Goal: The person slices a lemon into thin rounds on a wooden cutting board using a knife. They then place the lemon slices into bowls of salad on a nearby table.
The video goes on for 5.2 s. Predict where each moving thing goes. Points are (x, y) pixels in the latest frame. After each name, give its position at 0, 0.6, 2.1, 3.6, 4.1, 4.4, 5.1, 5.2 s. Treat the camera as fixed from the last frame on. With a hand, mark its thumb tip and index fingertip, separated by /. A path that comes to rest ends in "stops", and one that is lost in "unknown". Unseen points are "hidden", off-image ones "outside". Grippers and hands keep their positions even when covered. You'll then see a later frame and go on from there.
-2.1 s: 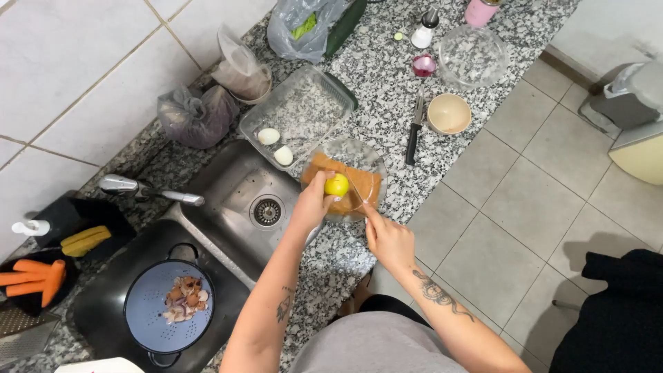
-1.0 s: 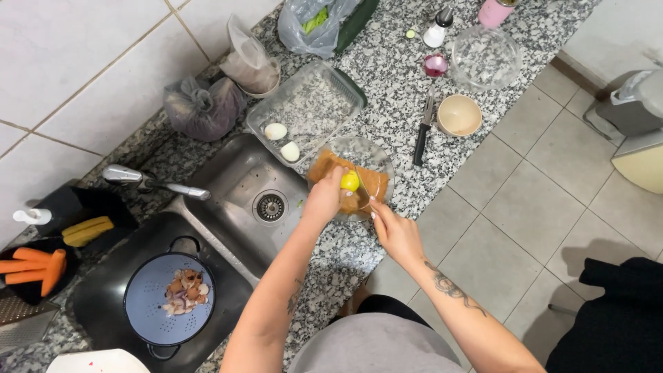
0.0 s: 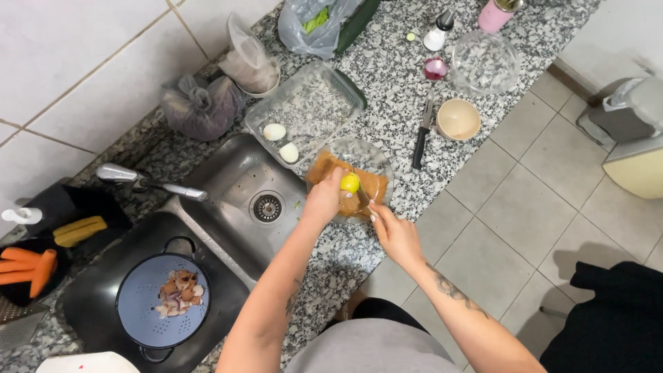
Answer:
knife with pale handle: (367, 199) (363, 201) (372, 205) (363, 190) (357, 173) (358, 173) (359, 178) (361, 185)
right hand: (373, 219)/(368, 208) (371, 219)/(366, 208) (382, 231)/(379, 216) (371, 215)/(366, 198) (366, 196)/(360, 183) (364, 199)/(358, 184) (362, 202)/(357, 187) (365, 207)/(359, 193)

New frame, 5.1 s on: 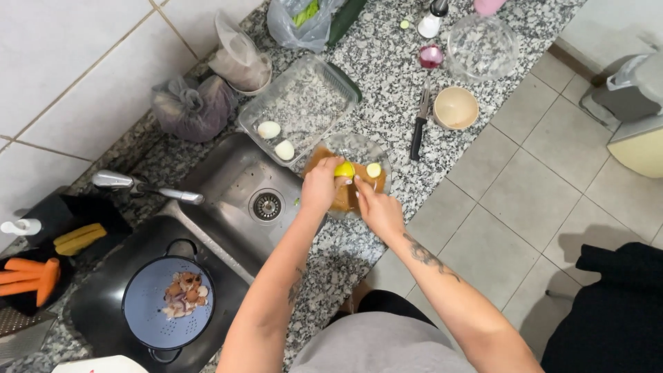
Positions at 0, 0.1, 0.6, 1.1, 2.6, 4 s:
knife with pale handle: (354, 174) (356, 181) (354, 181) (355, 197) (359, 182) (352, 184)
right hand: (358, 198)/(352, 183) (361, 203)/(355, 189) (358, 201)/(353, 187) (365, 221)/(359, 206) (365, 204)/(360, 190) (355, 206)/(351, 191)

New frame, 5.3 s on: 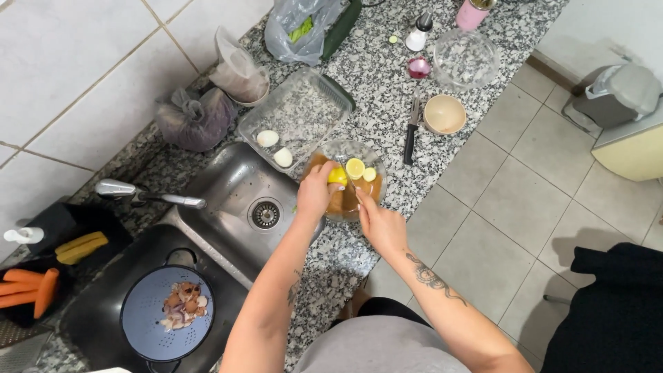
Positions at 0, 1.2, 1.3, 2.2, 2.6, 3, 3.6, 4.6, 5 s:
knife with pale handle: (353, 188) (350, 188) (347, 183) (345, 183) (347, 194) (351, 200) (354, 187) (338, 169) (336, 168)
thin lemon slice: hidden hidden hidden hidden (344, 176) (346, 178) (360, 177) stops
right hand: (361, 208)/(357, 193) (357, 211)/(351, 196) (351, 205)/(346, 191) (350, 205)/(345, 190) (355, 219)/(349, 204) (362, 220)/(355, 205) (366, 213)/(359, 196) (346, 193)/(340, 179) (346, 197)/(340, 182)

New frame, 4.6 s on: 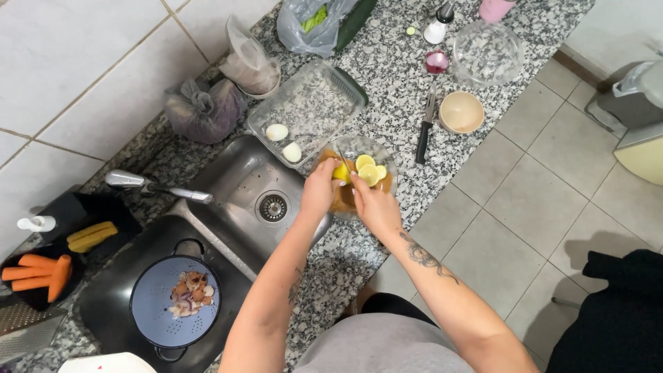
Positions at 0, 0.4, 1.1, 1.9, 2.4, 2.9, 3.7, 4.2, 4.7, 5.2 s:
yellow lemon: (340, 172) (338, 170) (340, 172) (340, 170) (341, 172) (341, 173) (345, 165) stops
knife with pale handle: (347, 168) (346, 166) (351, 177) (352, 183) (355, 194) (355, 188) (410, 213) (403, 213) (353, 196) (350, 194)
thin lemon slice: hidden hidden hidden (349, 169) (350, 172) (351, 172) (359, 175) (352, 190) (344, 187) (344, 187)
left hand: (341, 182)/(338, 165) (341, 180)/(337, 165) (341, 180)/(337, 166) (340, 179)/(336, 165) (342, 180)/(337, 166) (343, 181)/(338, 163) (343, 177)/(360, 153) (345, 206)/(347, 179) (346, 202)/(333, 178) (342, 200)/(332, 181)
right hand: (354, 193)/(349, 179) (355, 197)/(349, 181) (356, 202)/(350, 186) (354, 205)/(351, 189) (365, 219)/(360, 202) (363, 212)/(357, 195) (425, 242)/(421, 225) (422, 241)/(419, 229) (368, 223)/(359, 202) (361, 220)/(354, 200)

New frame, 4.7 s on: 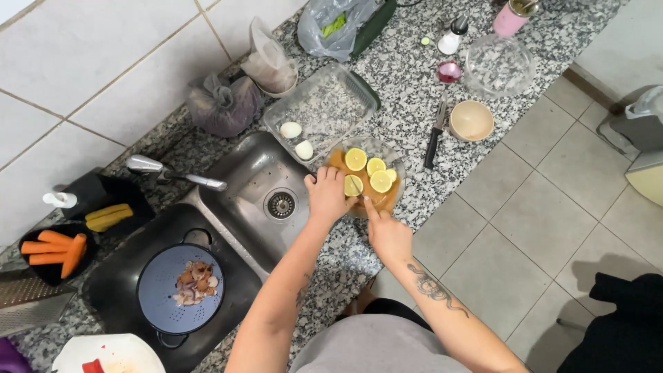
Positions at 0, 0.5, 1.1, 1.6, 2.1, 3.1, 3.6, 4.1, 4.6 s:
knife with pale handle: (360, 194) (357, 192) (357, 195) (362, 203) (365, 212) (417, 202) (388, 201) (377, 191) (375, 188)
left hand: (353, 200)/(342, 176) (349, 198)/(340, 179) (350, 197)/(340, 179) (350, 196)/(340, 176) (347, 191)/(337, 173) (374, 194)/(382, 171) (367, 202)/(360, 177) stops
right hand: (373, 220)/(366, 200) (367, 218)/(361, 198) (371, 223)/(362, 202) (381, 234)/(370, 214) (385, 236)/(375, 220) (434, 232)/(428, 215) (403, 230)/(397, 212) (386, 218)/(381, 198) (384, 215)/(378, 196)

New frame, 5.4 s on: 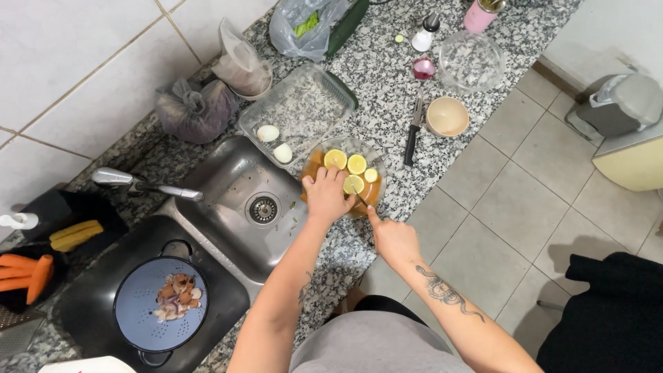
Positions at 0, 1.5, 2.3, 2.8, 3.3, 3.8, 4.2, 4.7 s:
knife with pale handle: (364, 202) (403, 201) (361, 201) (376, 189) (358, 193) (354, 190) (352, 190) (357, 200)
thin lemon slice: (356, 164) (356, 164) (359, 166) (351, 184) stops
thin lemon slice: (353, 184) (367, 185) (368, 172) stops
left hand: (350, 197)/(344, 179) (353, 191)/(352, 175) (352, 162)/(358, 161) (340, 189)/(349, 185) (346, 194)/(339, 176) stops
right hand: (380, 228)/(371, 210) (422, 229)/(416, 215) (376, 223)/(368, 210) (387, 212)/(382, 196) (370, 220)/(363, 201) (365, 217)/(359, 198) (362, 219)/(355, 198) (377, 230)/(366, 211)

